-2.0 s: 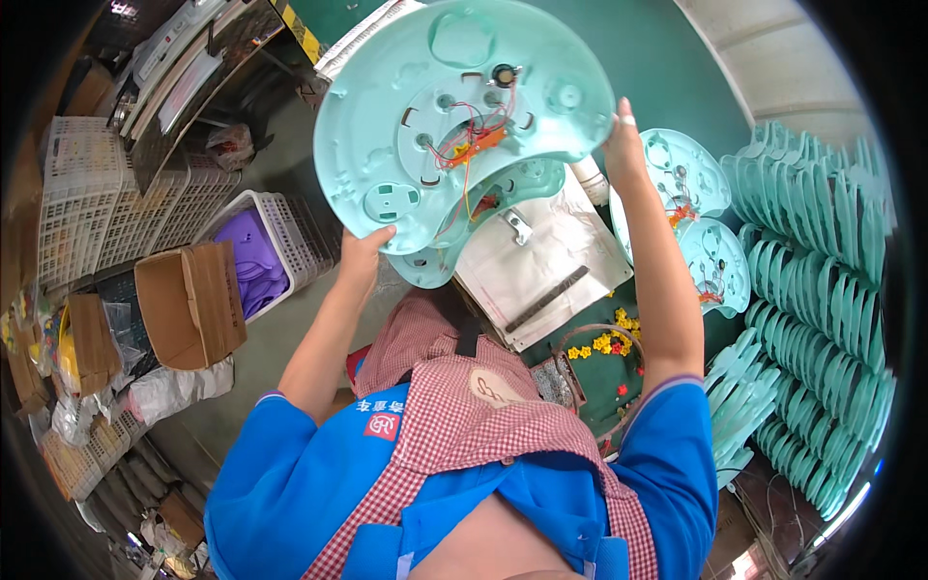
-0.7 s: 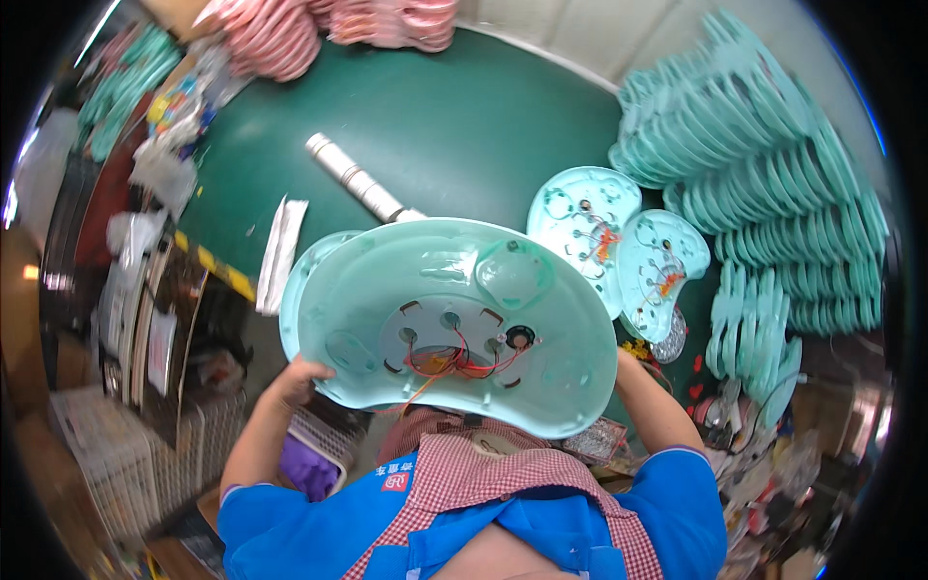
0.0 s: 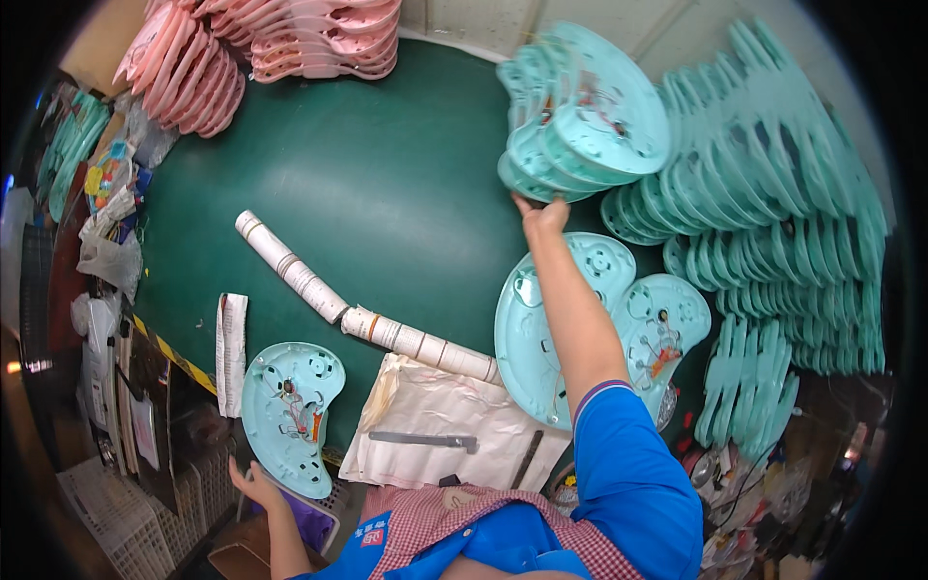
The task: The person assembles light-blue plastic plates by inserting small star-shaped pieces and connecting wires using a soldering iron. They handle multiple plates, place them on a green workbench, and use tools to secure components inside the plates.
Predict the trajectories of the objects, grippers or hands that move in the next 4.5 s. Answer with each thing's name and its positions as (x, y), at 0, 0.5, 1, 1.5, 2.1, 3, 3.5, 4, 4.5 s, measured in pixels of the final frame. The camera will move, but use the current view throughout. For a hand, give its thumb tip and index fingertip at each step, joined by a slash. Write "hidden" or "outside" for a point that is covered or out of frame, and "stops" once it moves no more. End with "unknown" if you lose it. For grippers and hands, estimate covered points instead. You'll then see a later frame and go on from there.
light-blue plastic plate with wiring: (290, 413) (282, 406) (491, 304) (552, 302) (506, 428) (420, 490) hidden hidden hidden
light-blue plastic plate with wiring: (548, 322) (548, 322) (548, 322) (548, 322) (440, 490) (420, 493) hidden hidden hidden
light-blue plastic plate with wiring: (660, 336) (660, 336) (647, 327) (635, 321) (664, 328) (461, 448) (445, 443) stops
left hand: (251, 460)/(232, 454) (272, 460)/(279, 452) (462, 374)/(459, 352) (541, 374)/(499, 339) (391, 484)/(385, 420) (376, 476)/(352, 430) (385, 503)/(349, 465) (413, 499)/(369, 473) (389, 504)/(373, 471)
right hand: (562, 186)/(554, 179) (568, 204)/(561, 197) (629, 388)/(642, 374) (663, 324)/(655, 318) (683, 339)/(672, 333) (607, 400)/(596, 381) (583, 385)/(562, 370) (570, 358)/(549, 344) (545, 366)/(526, 361)

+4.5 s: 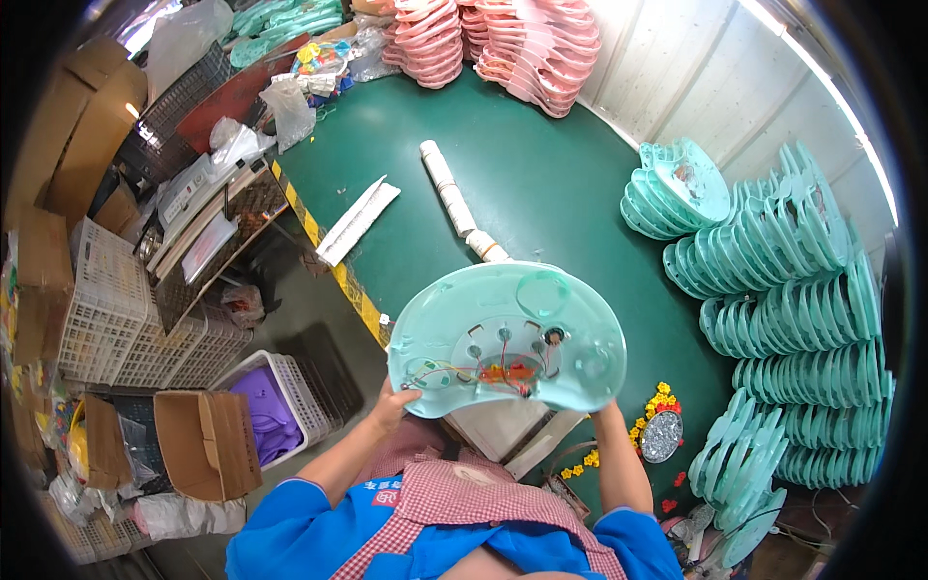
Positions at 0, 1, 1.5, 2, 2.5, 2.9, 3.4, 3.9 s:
light-blue plastic plate with wiring: (506, 336) (751, 157) (734, 149) stops
folded printed paper sheet: (358, 220) (358, 220) (363, 218) (480, 353) (538, 404) (537, 410) (540, 389) (508, 353)
dark flat metal bar: (528, 436) (528, 436) (528, 436) (529, 438) (530, 439) (524, 438) (540, 433) (556, 422)
left hand: (417, 390)/(421, 357) (374, 264)/(377, 263) (358, 247)/(336, 213) (449, 336)/(490, 338) (503, 414)/(525, 387) (526, 406)/(530, 378) (523, 416)/(521, 377) (485, 385)/(484, 355)
right hand: (592, 350)/(577, 346) (704, 203)/(697, 192) (688, 222)/(682, 217) (526, 361)/(528, 340) (542, 431)/(551, 427) (536, 432)/(534, 436) (538, 430)/(558, 425) (522, 401)/(527, 387)

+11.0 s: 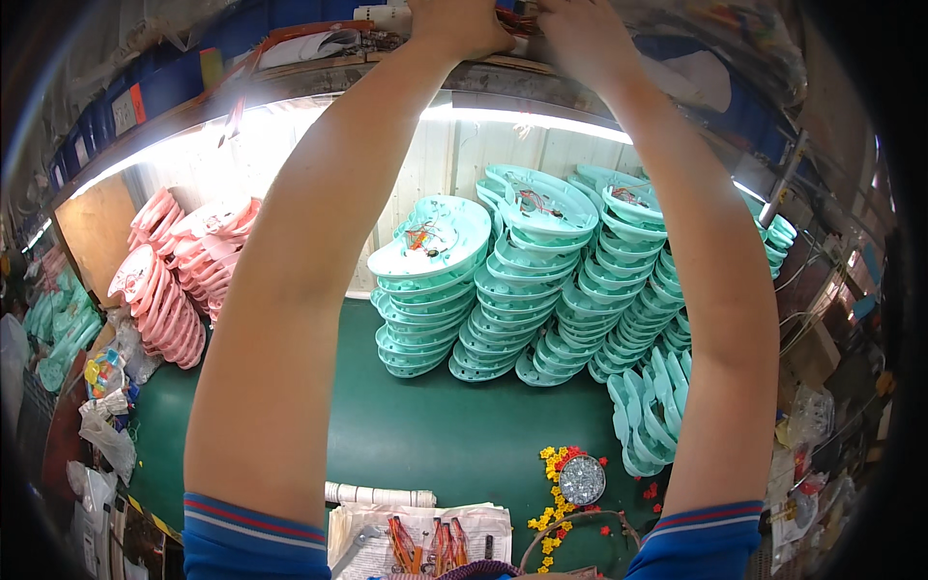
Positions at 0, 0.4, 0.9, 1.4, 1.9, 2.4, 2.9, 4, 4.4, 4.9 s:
bunch of wires with orange circuit boards: (522, 23) (546, 29) (526, 12) (521, 22) (496, 18) (500, 26) (706, 58) (630, 118) (630, 123) (619, 104)
left hand: (525, 38)/outside (497, 18)/(495, 6) (499, 16)/(481, 17) (500, 5)/(492, 0) (477, 22)/(469, 19) (482, 36)/(478, 32) (490, 38)/(491, 18) (506, 26)/(522, 3) (537, 31)/(517, 22) (531, 36)/(516, 26)
right hand: (553, 31)/(546, 20) (598, 39)/(598, 30) outside (543, 36)/(527, 14) (519, 46)/(493, 27) (524, 37)/(515, 30) (743, 51)/(727, 30) (627, 66)/(620, 67) (619, 94)/(624, 87) (598, 36)/(600, 28)

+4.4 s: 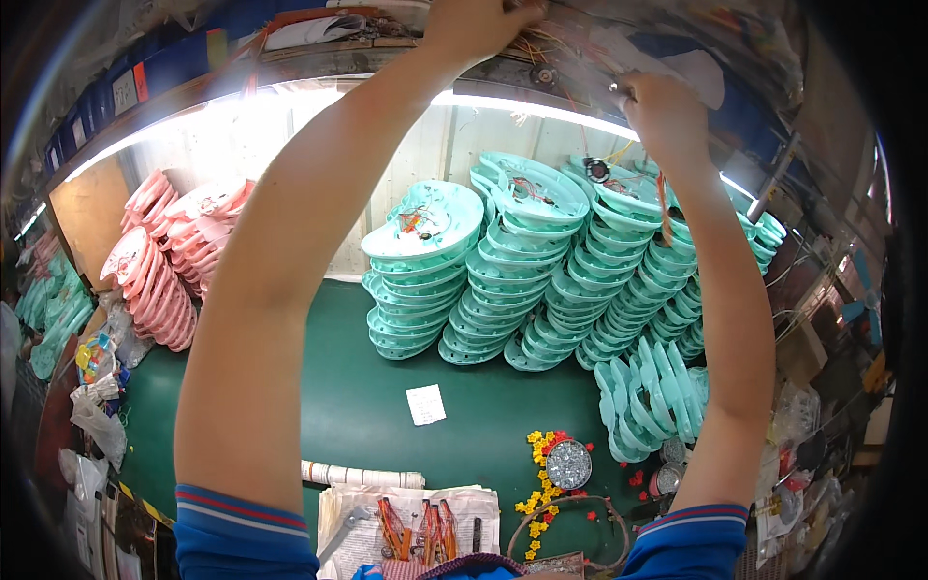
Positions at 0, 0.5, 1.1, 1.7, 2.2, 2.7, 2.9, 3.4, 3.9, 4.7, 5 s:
bunch of wires with orange circuit boards: (626, 116) (617, 97) (621, 103) (642, 118) (655, 163) (659, 137) (652, 117) (585, 93) (594, 108) (592, 113) (613, 115)
left hand: (541, 24)/(522, 14) (536, 29)/(522, 18) (516, 3)/outside (528, 43)/(552, 24) (563, 26)/(547, 16) (535, 28)/(534, 25) (524, 23)/(527, 19) (521, 19)/(527, 8) (534, 28)/(544, 9) (520, 10)/outside (525, 18)/(534, 0)
right hand: (617, 87)/(622, 82) (600, 32)/(602, 25) (638, 6)/(627, 13) (646, 39)/(641, 45) (658, 82)/(658, 112) (689, 50)/(674, 42) (680, 27)/(658, 25) (554, 49)/(551, 28) (545, 42)/(550, 28) (570, 30)/(565, 13) (650, 18)/(638, 17)

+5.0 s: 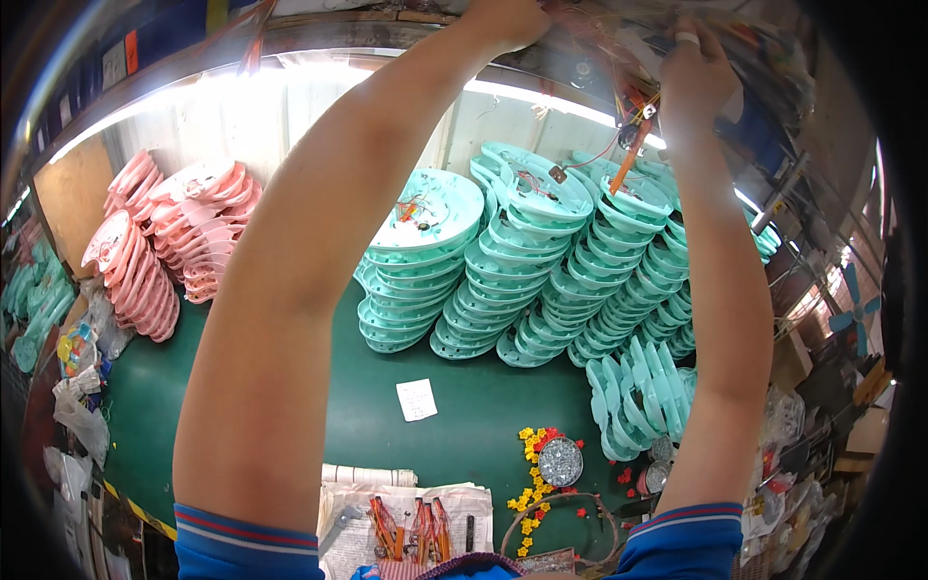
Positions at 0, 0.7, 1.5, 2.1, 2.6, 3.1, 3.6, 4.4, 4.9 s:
bunch of wires with orange circuit boards: (635, 116) (722, 164) (610, 137) (589, 128) (600, 131) (624, 107) (662, 147) (760, 105) (730, 361)
left hand: (555, 7)/outside outside (566, 5)/(569, 3) (556, 8)/outside (554, 7)/outside (556, 9)/(558, 2) (562, 19)/(559, 9) outside (549, 23)/(541, 11)
right hand: (682, 25)/(669, 22) (716, 85)/(706, 77) (577, 32)/(578, 17) (571, 16)/(565, 5) (582, 20)/(576, 8) (686, 11)/(666, 5) (671, 50)/(658, 38) (798, 65)/(780, 43) (788, 270)/(754, 268)

